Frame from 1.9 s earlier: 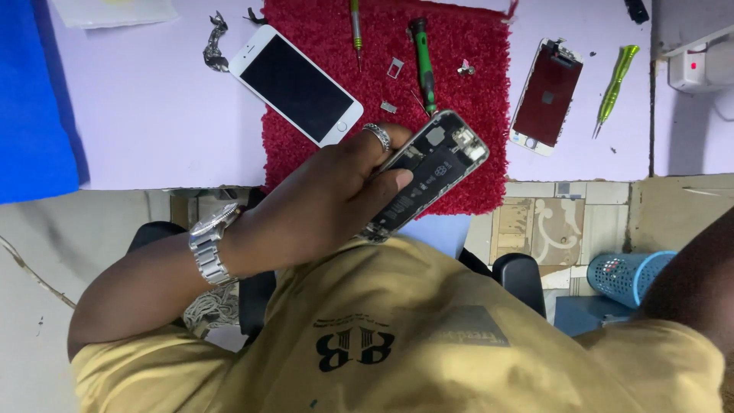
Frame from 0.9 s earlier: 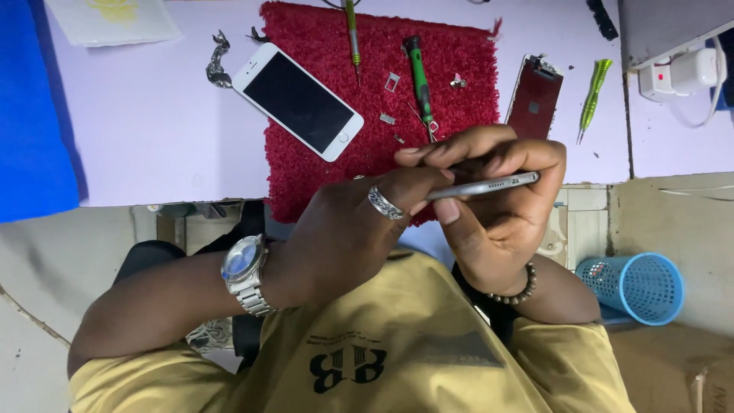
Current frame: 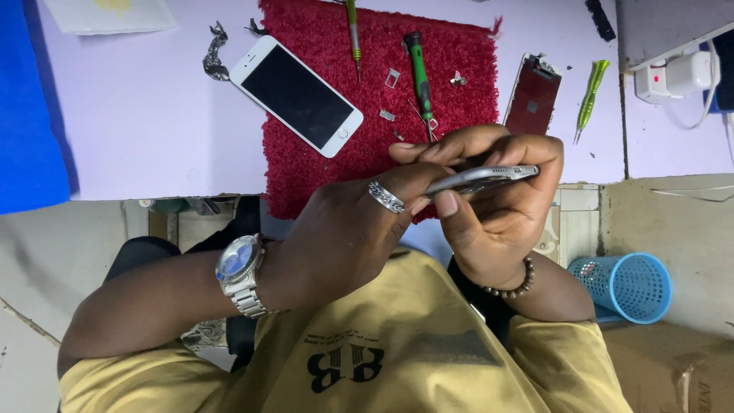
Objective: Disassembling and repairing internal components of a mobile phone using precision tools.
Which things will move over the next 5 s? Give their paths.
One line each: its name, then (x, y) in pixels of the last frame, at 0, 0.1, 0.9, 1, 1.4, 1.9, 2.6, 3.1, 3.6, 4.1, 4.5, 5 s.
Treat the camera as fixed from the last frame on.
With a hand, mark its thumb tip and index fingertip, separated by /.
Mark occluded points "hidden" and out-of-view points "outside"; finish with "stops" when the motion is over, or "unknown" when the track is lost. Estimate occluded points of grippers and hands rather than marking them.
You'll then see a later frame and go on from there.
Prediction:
opened phone body with exposed battery: (476, 180) (476, 181) (445, 161) (444, 162) (447, 160) (445, 160) (426, 164) (440, 159) (427, 157) (367, 207) (421, 114) (333, 139)
left hand: (419, 207)/(445, 172) (418, 208)/(442, 173) (411, 174)/(425, 141) (414, 171)/(428, 147) (415, 180)/(426, 140) (416, 182)/(431, 139) (404, 159)/(419, 141) (411, 173)/(428, 133) (400, 164)/(414, 133) (369, 188)/(391, 135) (350, 146)/(365, 62) (341, 138)/(392, 71)
right hand: (446, 193)/(499, 164) (444, 193)/(499, 164) (439, 168)/(478, 129) (434, 162)/(477, 129) (431, 163)/(481, 131) (429, 161)/(478, 132) (432, 160)/(468, 108) (428, 156)/(472, 130) (420, 156)/(455, 124) (386, 224)/(398, 134) (399, 183)/(485, 89) (384, 214)/(413, 179)

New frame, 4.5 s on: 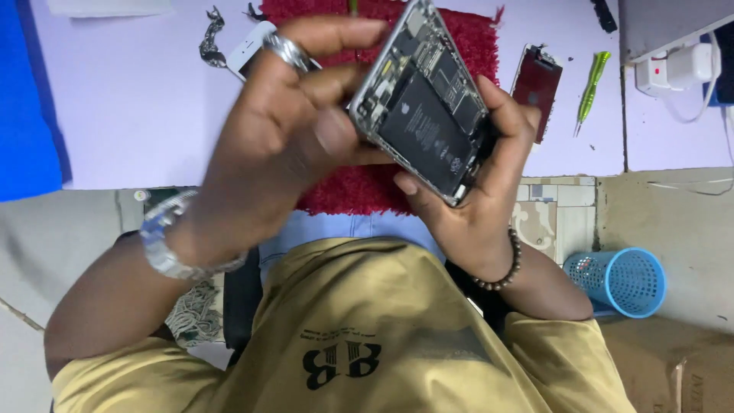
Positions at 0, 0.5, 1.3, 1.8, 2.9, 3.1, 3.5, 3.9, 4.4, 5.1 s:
opened phone body with exposed battery: (427, 106) (335, 131) (335, 123) (343, 128) (312, 119) stops
left hand: (357, 135)/(371, 51) (347, 128)/(397, 61) (350, 118)/(395, 59) (363, 125)/(417, 65) (332, 117)/(294, 95) (333, 116)/(293, 96) (334, 118)/(292, 99) (334, 118)/(294, 92) stops
right hand: (403, 177)/(490, 81) (386, 209)/(415, 173) (397, 184)/(392, 162) (393, 204)/(444, 178) (447, 81)/(455, 91) (444, 83)/(451, 91) (439, 87)/(446, 95) (437, 88)/(446, 96) (435, 89)/(444, 97) (431, 91)/(438, 100)

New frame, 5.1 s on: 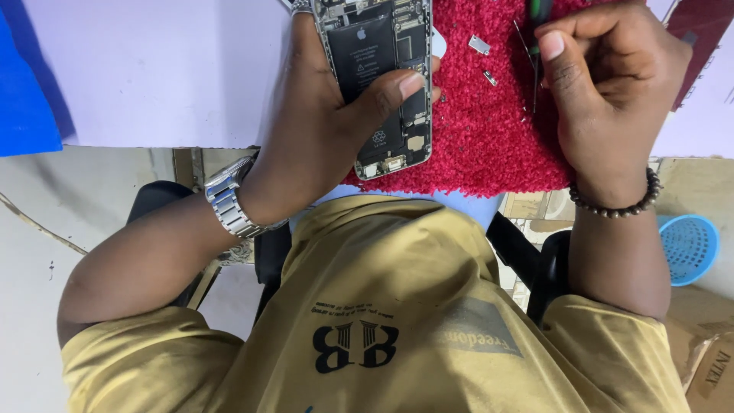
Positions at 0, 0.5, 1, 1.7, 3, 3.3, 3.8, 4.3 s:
opened phone body with exposed battery: (380, 75) (371, 95) (371, 99) (367, 100) (388, 98) (370, 91) (393, 149) (393, 149)
green and black screwdriver: (539, 16) (539, 16) (557, 31) (575, 46) (584, 47) (526, 49) (588, 9) (577, 80)
small silver metal cover plate: (479, 45) (479, 45) (479, 45) (479, 45) (479, 45) (472, 47) (497, 41) hidden
left hand: (410, 74)/(356, 28) (383, 73)/outside (383, 80)/(308, 99) (360, 52)/(316, 18) (377, 58)/(396, 49) (369, 126)/(369, 120) (445, 70)/(436, 48) (486, 72)/(507, 68)
right hand: (548, 27)/(553, 41) (551, 27)/(544, 46) (530, 10)/(563, 48) outside/(615, 56) (509, 49)/(517, 40) (471, 62)/(480, 43) (495, 46)/(514, 38) (480, 89)/(494, 92)

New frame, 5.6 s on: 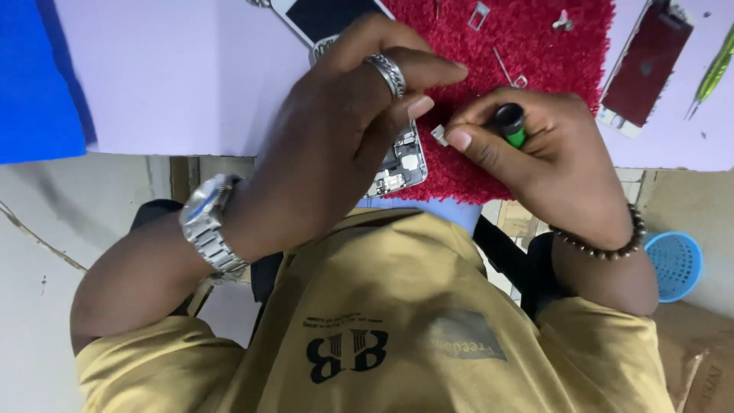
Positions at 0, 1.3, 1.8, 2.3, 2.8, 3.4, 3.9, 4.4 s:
opened phone body with exposed battery: (398, 155) (370, 101) (369, 94) (369, 100) stops
green and black screwdriver: (513, 127) (458, 199) (450, 192) (451, 191) (450, 192) (444, 194) (442, 191) (457, 183)
small silver metal cover plate: (440, 135) (407, 133) (404, 127) (404, 130) (403, 129) (400, 133) stops
left hand: (420, 95)/(459, 70) (403, 204)/(393, 136) (385, 195)/(398, 132) (378, 143)/(393, 132) (372, 142)/(393, 130) (374, 146)/(393, 134) (376, 142)/(393, 127) (378, 143)/(375, 140)
right hand: (450, 134)/(452, 134) (446, 183)/(424, 145) (444, 188)/(420, 139) (445, 181)/(420, 137) (449, 186)/(421, 135) (440, 164)/(415, 136) (434, 175)/(411, 143) (459, 158)/(408, 140)

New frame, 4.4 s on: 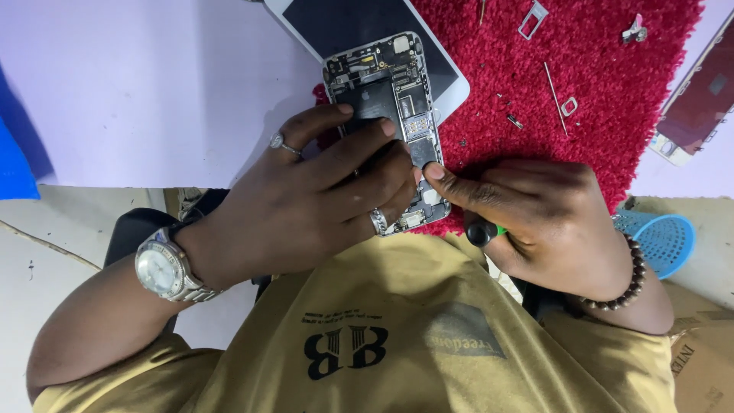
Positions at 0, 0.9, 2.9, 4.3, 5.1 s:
green and black screwdriver: (485, 232) (716, 147) (619, 179) (592, 147) (596, 148)
small silver metal cover plate: (420, 174) (435, 179) stops
left hand: (398, 185)/(394, 178) (412, 175)/(402, 178) (400, 173)/(387, 179) (399, 183)/(406, 178) (438, 168)/(405, 189)
right hand: (489, 198)/(432, 177) outside/(689, 103) (549, 176)/outside (523, 154)/(708, 163) (535, 157)/outside

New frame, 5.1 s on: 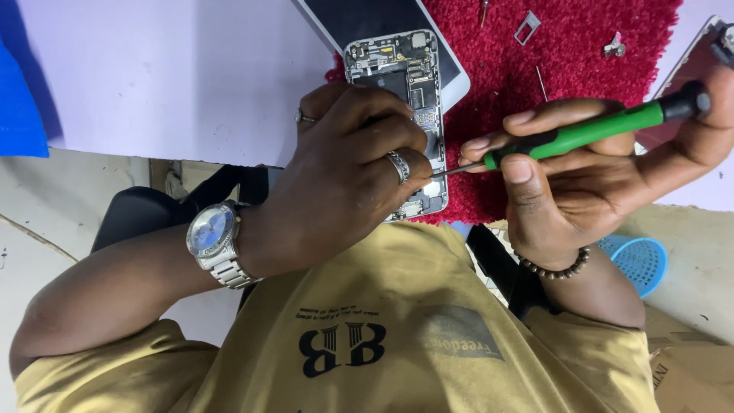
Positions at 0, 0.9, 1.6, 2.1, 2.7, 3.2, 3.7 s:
green and black screwdriver: (579, 137) (582, 146) (584, 160) (568, 176) (560, 177) (553, 194) (509, 195)
left hand: (434, 152)/(403, 170) (433, 168)/(410, 173) (405, 177)/(425, 156) (404, 165)/(424, 147) (396, 167)/(421, 148) (396, 172)/(419, 157) (405, 171)/(404, 170)
right hand: (523, 149)/(711, 153) (521, 151)/outside (518, 151)/(711, 165) (506, 170)/(703, 189) (502, 172)/(694, 189) (500, 180)/(678, 218) (466, 210)/(587, 207)

